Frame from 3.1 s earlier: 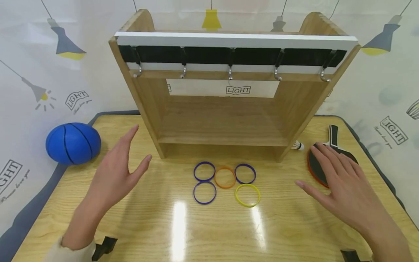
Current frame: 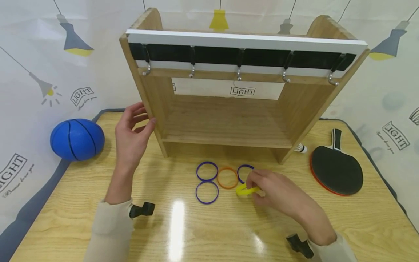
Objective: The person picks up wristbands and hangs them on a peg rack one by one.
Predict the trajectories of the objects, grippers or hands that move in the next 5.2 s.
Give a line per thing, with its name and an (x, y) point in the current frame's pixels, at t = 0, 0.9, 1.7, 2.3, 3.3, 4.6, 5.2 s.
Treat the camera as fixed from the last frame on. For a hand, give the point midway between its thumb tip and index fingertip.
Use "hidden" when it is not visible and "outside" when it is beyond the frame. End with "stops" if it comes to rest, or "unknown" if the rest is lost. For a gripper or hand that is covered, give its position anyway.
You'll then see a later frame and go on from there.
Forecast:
yellow wristband: (247, 189) (252, 186) (194, 166) (148, 92) (151, 87) stops
right hand: (250, 190) (251, 182) (206, 161) (173, 92) (176, 90) (256, 168) (253, 179)

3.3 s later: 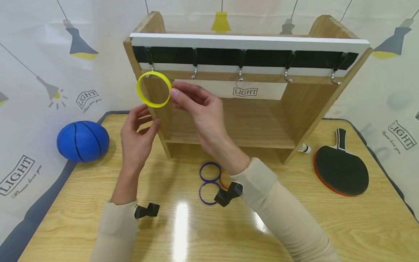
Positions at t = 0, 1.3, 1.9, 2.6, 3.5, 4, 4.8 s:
blue wristband: (251, 175) (251, 175) (251, 175) (252, 174) (254, 170) (251, 171) (199, 142)
right hand: (178, 91) (259, 169) (256, 180) (257, 181) (256, 170) (254, 169) (214, 137)

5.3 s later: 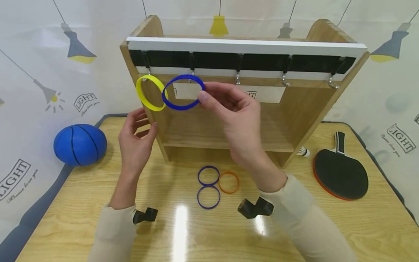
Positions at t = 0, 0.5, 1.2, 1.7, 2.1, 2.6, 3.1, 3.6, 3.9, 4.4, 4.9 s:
right hand: (205, 94) (209, 92) (208, 95) (222, 123) (237, 167) (235, 181) (235, 187) (235, 188) (233, 184) (233, 180) (231, 176)

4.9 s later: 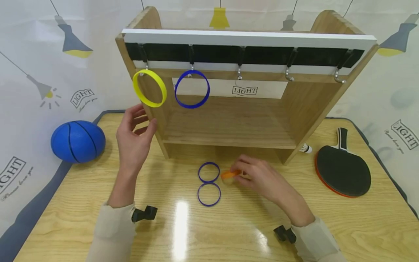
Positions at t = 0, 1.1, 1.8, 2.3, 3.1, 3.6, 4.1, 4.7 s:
orange wristband: (232, 174) (231, 104) (238, 90) stops
right hand: (232, 174) (250, 103) (255, 93) (257, 102) (242, 140) (227, 165) (219, 178) (219, 179)

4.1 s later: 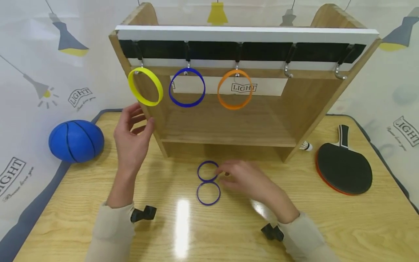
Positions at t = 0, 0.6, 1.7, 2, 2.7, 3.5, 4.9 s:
blue wristband: (208, 171) (212, 169) (212, 161) (222, 163) (277, 98) (285, 86) (280, 89)
right hand: (218, 177) (218, 178) (218, 166) (224, 161) (294, 100) (300, 91) (274, 136)

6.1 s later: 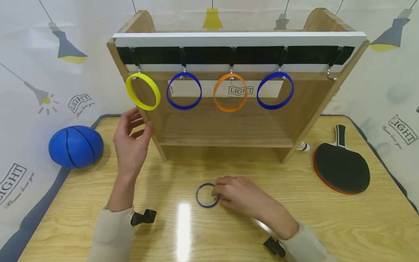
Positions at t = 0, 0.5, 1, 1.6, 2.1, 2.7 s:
blue wristband: (208, 195) (210, 196) (209, 193) (218, 190) (224, 189) (274, 148)
right hand: (218, 195) (219, 199) (217, 198) (221, 189) (225, 186) (289, 142)

